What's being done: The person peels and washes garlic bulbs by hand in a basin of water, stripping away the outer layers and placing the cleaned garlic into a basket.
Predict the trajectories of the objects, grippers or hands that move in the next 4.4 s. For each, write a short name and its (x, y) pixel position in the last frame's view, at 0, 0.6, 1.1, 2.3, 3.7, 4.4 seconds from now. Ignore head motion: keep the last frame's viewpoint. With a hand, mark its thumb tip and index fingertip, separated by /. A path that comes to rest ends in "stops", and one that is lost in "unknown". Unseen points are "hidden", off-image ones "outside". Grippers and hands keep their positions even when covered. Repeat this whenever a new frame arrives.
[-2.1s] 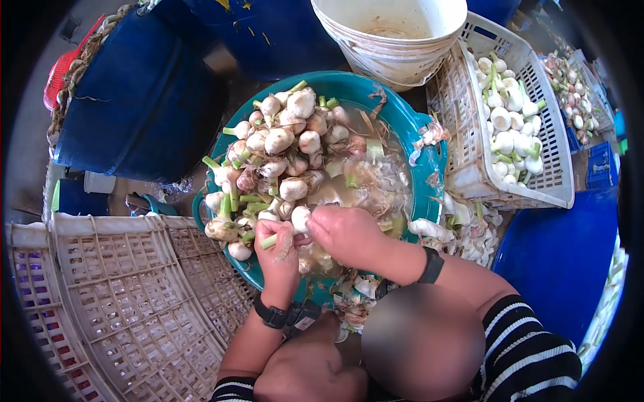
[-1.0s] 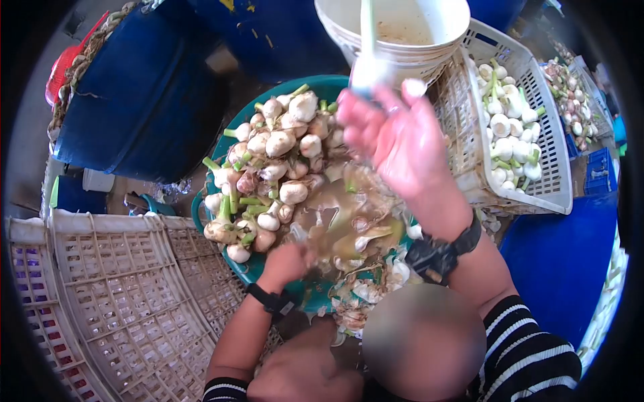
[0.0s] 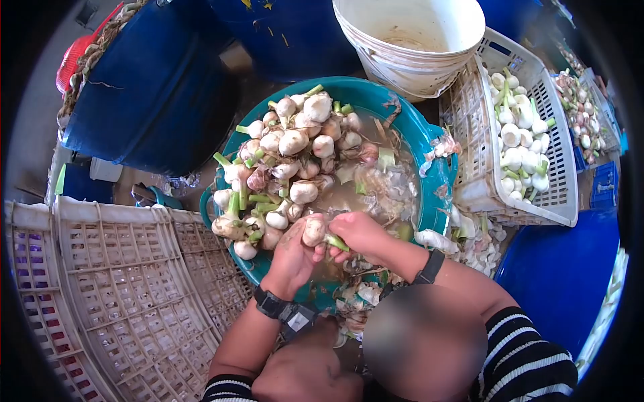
small garlic bulb with green stem: (314, 230) (313, 239) (322, 234) (295, 233) hidden hidden
left hand: (302, 218)/(319, 215) (314, 231)/(324, 220) (317, 245)/(327, 233) (274, 213)/(267, 224) (240, 218)/(253, 214) (279, 234)/(269, 225)
right hand: (326, 223)/(324, 235) (327, 230)/(325, 243) (329, 226)/(328, 232) (326, 284)/(325, 277) (284, 240)/(286, 238) (297, 262)/(279, 249)

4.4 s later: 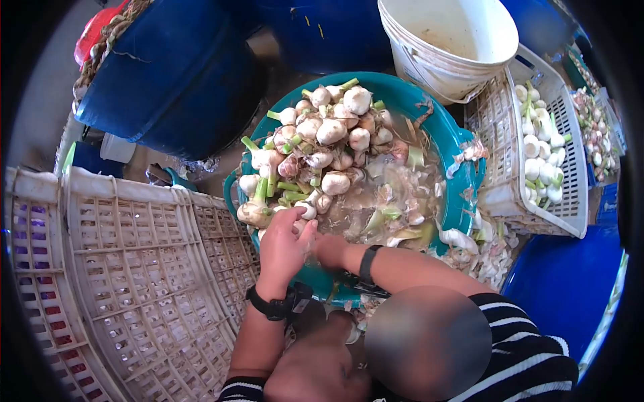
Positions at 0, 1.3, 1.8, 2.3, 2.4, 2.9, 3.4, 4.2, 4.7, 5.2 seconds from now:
large garlic bulb with pale stem: hidden (361, 213) (375, 214) (370, 209) (368, 210) (378, 209) (339, 236) (341, 222) (499, 154) hidden
left hand: (316, 223)/(304, 213) (346, 211)/(353, 218) (348, 226)/(351, 228) (346, 212)/(345, 222) (351, 211)/(351, 215) (360, 225)/(363, 231) (325, 211)/(334, 214) (308, 204)/(327, 213) (333, 207)/(335, 207) (397, 252)/(394, 242)
right hand: (321, 254)/(303, 239) (366, 221)/(366, 191) (386, 192)/(362, 202) (359, 211)/(367, 191) (357, 216)/(365, 192) (374, 188)/(359, 206) (361, 211)/(356, 203) (350, 228)/(351, 229) (480, 117)/(429, 123) (402, 167)/(401, 165)

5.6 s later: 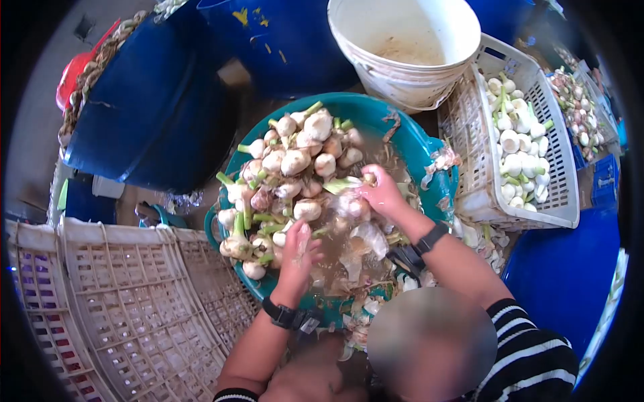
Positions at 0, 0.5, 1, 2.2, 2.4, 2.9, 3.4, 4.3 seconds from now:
garlic bulb with thick cut stem: (364, 184) (321, 248) (333, 256) (313, 248) (280, 247) (300, 251) (304, 246) (309, 242)
left hand: (307, 227)/(311, 221) (318, 230)/(326, 235) (343, 261)/(339, 230) (287, 228)/(296, 229) (266, 231)/(278, 233) (282, 233)/(283, 250) (272, 232)/(290, 232) (268, 230)/(296, 233)
right hand: (356, 192)/(358, 180) (335, 256)/(346, 253) (346, 231)/(342, 238) (326, 241)/(321, 223) (342, 274)/(332, 264) (318, 252)/(330, 255) (312, 238)/(324, 251) (357, 191)/(334, 214)

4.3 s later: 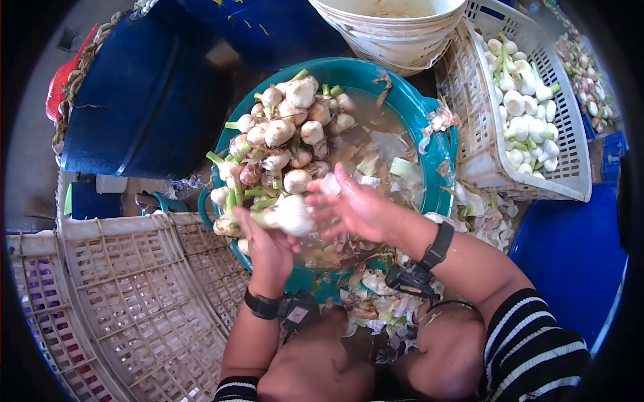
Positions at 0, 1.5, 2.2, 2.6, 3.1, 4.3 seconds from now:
large white garlic bulb with green stem: hidden (288, 214) (306, 234) (306, 207) (270, 229) (282, 235)
left hand: (250, 205)/(279, 205) (292, 226)/(283, 190) (323, 243)/(301, 195) (302, 218)/(288, 192) (231, 208)/(247, 220) (246, 228)/(260, 230)
right hand: (339, 157)/(317, 183) (358, 187)/(363, 178) (320, 211)/(319, 224) (315, 196)/(310, 206) (324, 207)/(329, 196) (307, 233)/(311, 238)

